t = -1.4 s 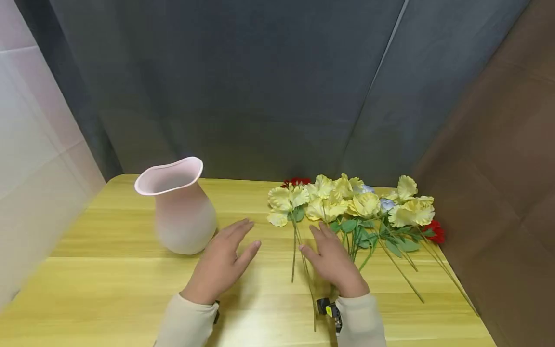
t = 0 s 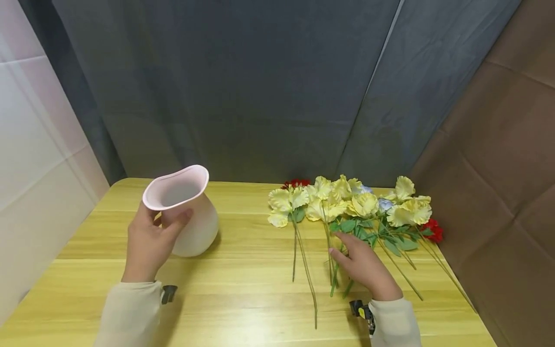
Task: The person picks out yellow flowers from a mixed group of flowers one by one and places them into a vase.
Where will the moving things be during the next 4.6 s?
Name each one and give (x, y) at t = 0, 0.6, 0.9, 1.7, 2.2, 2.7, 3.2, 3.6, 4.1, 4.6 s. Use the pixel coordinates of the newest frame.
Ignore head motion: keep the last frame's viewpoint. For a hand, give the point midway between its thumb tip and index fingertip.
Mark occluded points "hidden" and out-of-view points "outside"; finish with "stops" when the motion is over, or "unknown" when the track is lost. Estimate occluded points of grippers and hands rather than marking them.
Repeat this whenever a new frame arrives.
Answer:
pink and white vase: (187, 214) (188, 216) (191, 226) (196, 234) (195, 234) (195, 234) (196, 234) (196, 235) (202, 233) (203, 233)
yellow artificial flower: (287, 204) (287, 204) (287, 204) (287, 204) (287, 204) (285, 203) (291, 177) (317, 159) (358, 155) (390, 170)
left hand: (170, 200) (172, 205) (173, 212) (179, 218) (181, 217) (180, 218) (180, 219) (178, 227) (182, 225) (183, 225)
right hand: (318, 239) (320, 237) (317, 237) (291, 227) (285, 227) (284, 229) (287, 212) (300, 201) (320, 197) (333, 200)

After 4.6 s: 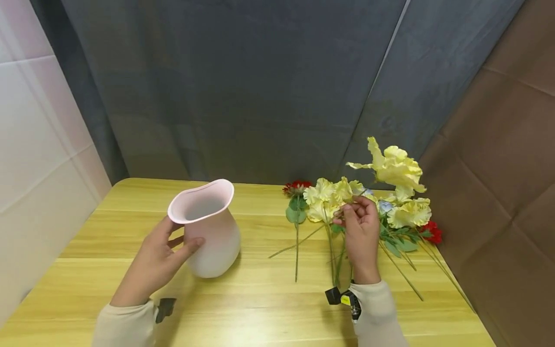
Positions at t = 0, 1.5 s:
yellow artificial flower: (393, 171) (401, 182)
right hand: (336, 200) (315, 186)

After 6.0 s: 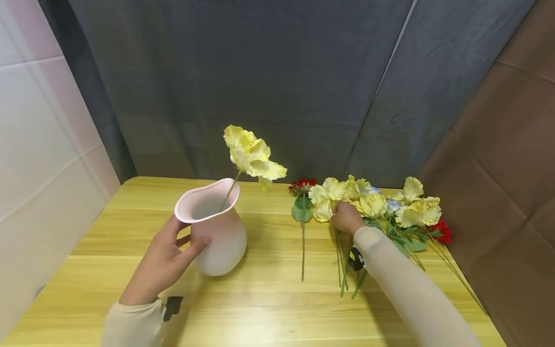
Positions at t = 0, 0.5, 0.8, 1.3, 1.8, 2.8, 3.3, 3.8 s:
yellow artificial flower: (327, 193) (327, 182) (317, 174) (317, 158) (332, 158) (389, 157) (398, 167) (364, 147)
right hand: (325, 216) (322, 206) (312, 200) (303, 192) (305, 195) (327, 177) (328, 174) (300, 168)

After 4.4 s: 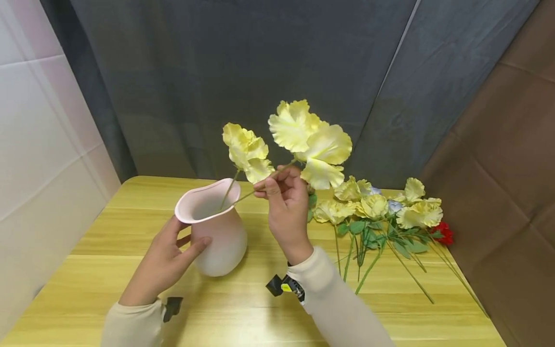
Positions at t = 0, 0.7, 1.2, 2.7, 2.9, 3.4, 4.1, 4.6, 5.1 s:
yellow artificial flower: (310, 143) (259, 163) stops
yellow artificial flower: (334, 211) (334, 211) (334, 211) (330, 211) (329, 211) (329, 200) (336, 187) (342, 181) (350, 175)
right hand: (257, 174) (226, 200) (264, 216) (324, 239) (321, 239) (318, 229) (316, 217) (312, 211) (305, 207)

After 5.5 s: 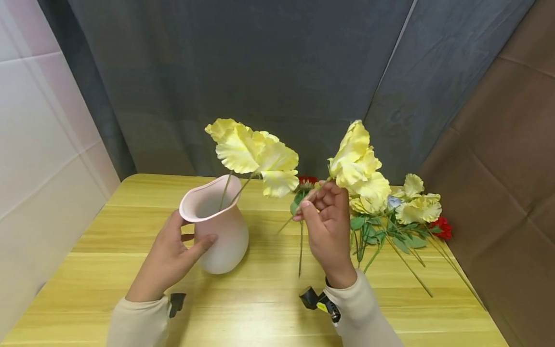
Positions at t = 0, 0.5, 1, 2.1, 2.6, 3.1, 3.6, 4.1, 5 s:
yellow artificial flower: (358, 165) (350, 144) (342, 146) (257, 175) (227, 195) stops
yellow artificial flower: (412, 190) (412, 190) (412, 190) (412, 190) (412, 190) (412, 190) (412, 190) (412, 190) (390, 180)
right hand: (298, 193) (286, 166) (279, 162) (227, 188) (248, 209) (319, 209) (379, 216) (384, 212) (377, 208)

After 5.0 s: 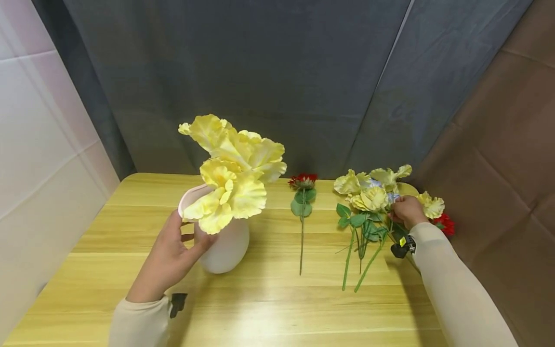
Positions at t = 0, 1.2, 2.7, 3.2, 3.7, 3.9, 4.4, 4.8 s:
yellow artificial flower: (391, 177) (390, 159) (389, 169) (379, 176) (376, 172) (373, 169) (368, 151) (358, 136)
right hand: (378, 205) (371, 195) (354, 206) (348, 207) (340, 205) (332, 203) (310, 183) (287, 167)

